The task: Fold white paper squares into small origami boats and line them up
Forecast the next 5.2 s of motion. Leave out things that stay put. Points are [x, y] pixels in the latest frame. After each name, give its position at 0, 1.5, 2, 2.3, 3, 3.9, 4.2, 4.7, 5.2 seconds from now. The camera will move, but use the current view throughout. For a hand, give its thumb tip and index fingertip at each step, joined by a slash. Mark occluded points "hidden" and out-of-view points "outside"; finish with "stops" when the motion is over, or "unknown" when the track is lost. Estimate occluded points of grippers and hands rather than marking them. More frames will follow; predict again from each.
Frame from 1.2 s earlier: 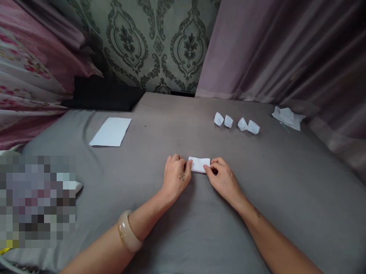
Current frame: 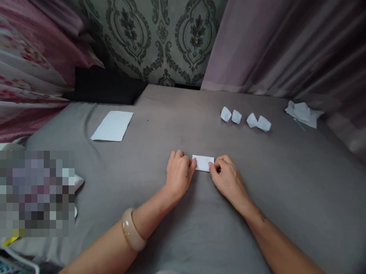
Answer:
white paper folded into an origami boat: [203, 163] [204, 166] [204, 167] [204, 165] [190, 149] [184, 150] stops
left hand: [195, 159]/[191, 168] [184, 178]/[196, 171] [186, 176]/[195, 173] [195, 168]/[192, 165] [180, 162]/[188, 152] [182, 163]/[184, 164] [181, 160]/[183, 164] [181, 158]/[182, 160] [181, 158]/[181, 160]
right hand: [211, 163]/[215, 172] [196, 188]/[195, 170] [212, 185]/[213, 172] [213, 175]/[216, 174] [198, 159]/[192, 158] [196, 159]/[191, 159] [195, 156]/[193, 158] stops

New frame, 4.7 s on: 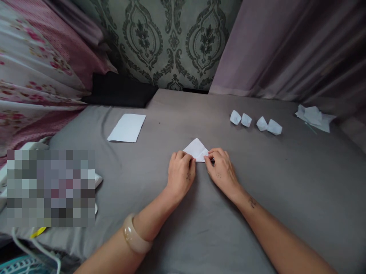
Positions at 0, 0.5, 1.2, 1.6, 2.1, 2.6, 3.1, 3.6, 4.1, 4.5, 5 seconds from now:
white paper folded into an origami boat: [197, 151] [197, 151] [196, 151] [197, 151] [200, 150] [197, 150] [192, 157] [195, 160] [200, 159] stops
left hand: [194, 159]/[194, 162] [193, 159]/[193, 161] [193, 159]/[192, 161] [192, 159]/[195, 157] [194, 160]/[200, 158] [188, 150]/[188, 149] [185, 162]/[185, 154] [189, 175]/[193, 168] [194, 172]/[199, 169] [198, 164]/[198, 167] [198, 162]/[197, 165]
right hand: [207, 157]/[207, 159] [207, 156]/[207, 159] [207, 156]/[207, 158] [207, 156]/[210, 159] [205, 168]/[199, 160] [198, 165]/[198, 159] [200, 161]/[195, 160] [212, 175]/[198, 169] [214, 178]/[199, 173] [215, 176]/[201, 172] [218, 175]/[201, 170]

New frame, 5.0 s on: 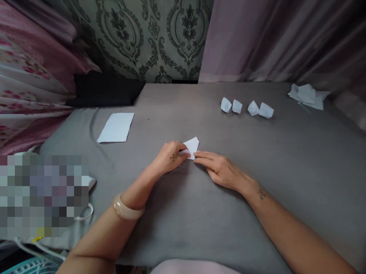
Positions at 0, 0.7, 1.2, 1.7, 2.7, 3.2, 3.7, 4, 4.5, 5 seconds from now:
left hand: [189, 154]/[188, 157] [186, 152]/[182, 153] [184, 150]/[180, 152] [184, 149]/[181, 152] [197, 175]/[190, 157] [190, 172]/[182, 155] [176, 150]/[175, 145] [176, 148]/[178, 148] [185, 143]/[186, 143] [191, 149]/[190, 142]
right hand: [209, 165]/[192, 162] [208, 166]/[190, 162] [206, 165]/[190, 162] [201, 163]/[188, 159] [199, 164]/[186, 156] [199, 164]/[186, 157] [196, 164]/[185, 157] [192, 152]/[187, 147] [199, 152]/[196, 141] [200, 151]/[197, 141]

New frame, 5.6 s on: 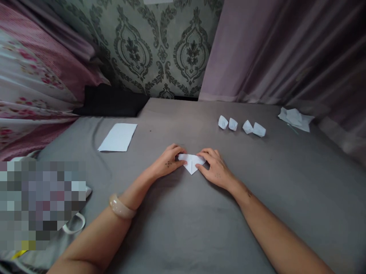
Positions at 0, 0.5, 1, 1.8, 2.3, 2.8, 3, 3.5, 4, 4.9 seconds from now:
left hand: [187, 162]/[188, 156] [187, 162]/[188, 156] [188, 163]/[189, 156] [189, 160]/[189, 160] [188, 160]/[187, 162] [186, 162]/[187, 163] [185, 164]/[187, 165] [181, 170]/[186, 168] [187, 174]/[191, 164] [180, 169]/[185, 164]
right hand: [198, 165]/[196, 155] [198, 165]/[196, 155] [199, 165]/[197, 157] [193, 160]/[193, 160] [196, 162]/[193, 163] [203, 164]/[197, 164] [204, 165]/[198, 165] [208, 171]/[200, 168] [195, 182]/[188, 163] [192, 172]/[190, 161]

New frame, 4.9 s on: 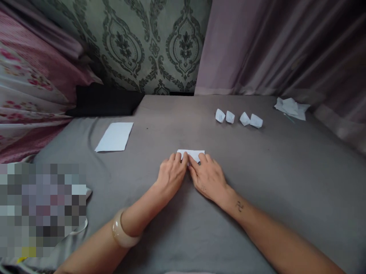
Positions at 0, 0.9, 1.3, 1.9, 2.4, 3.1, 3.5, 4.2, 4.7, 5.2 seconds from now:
left hand: [180, 164]/[184, 159] [182, 153]/[183, 153] [186, 151]/[184, 151] [187, 156]/[188, 156] [188, 163]/[185, 164] [184, 158]/[181, 160] [183, 156]/[179, 161] [182, 157]/[179, 160] [183, 158]/[189, 151] [190, 166]/[192, 165]
right hand: [191, 167]/[190, 156] [199, 156]/[196, 147] [199, 158]/[197, 149] [204, 155]/[201, 157] [203, 162]/[201, 164] [203, 155]/[205, 161] [204, 155]/[208, 161] [204, 156]/[208, 160] [204, 157]/[208, 160] [200, 167]/[189, 162]

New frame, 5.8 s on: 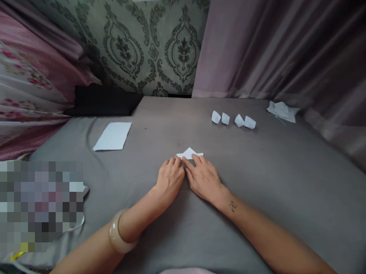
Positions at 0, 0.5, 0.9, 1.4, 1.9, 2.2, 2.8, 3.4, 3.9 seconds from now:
white paper folded into an origami boat: [190, 154] [189, 154] [191, 154] [193, 145] [202, 157] [200, 156] [192, 153] stops
left hand: [180, 169]/[182, 165] [177, 170]/[180, 167] [187, 161]/[182, 160] [185, 150]/[187, 153] [200, 155]/[199, 155] [196, 150]/[197, 148] [189, 151]/[193, 149] [190, 151]/[194, 148] [192, 153]/[197, 149]
right hand: [188, 170]/[184, 157] [196, 165]/[197, 161] [202, 159]/[201, 155] [215, 144]/[207, 144] [201, 152]/[198, 151] [199, 154]/[200, 147] [198, 160]/[190, 148] [194, 159]/[189, 147] [194, 152]/[191, 151]

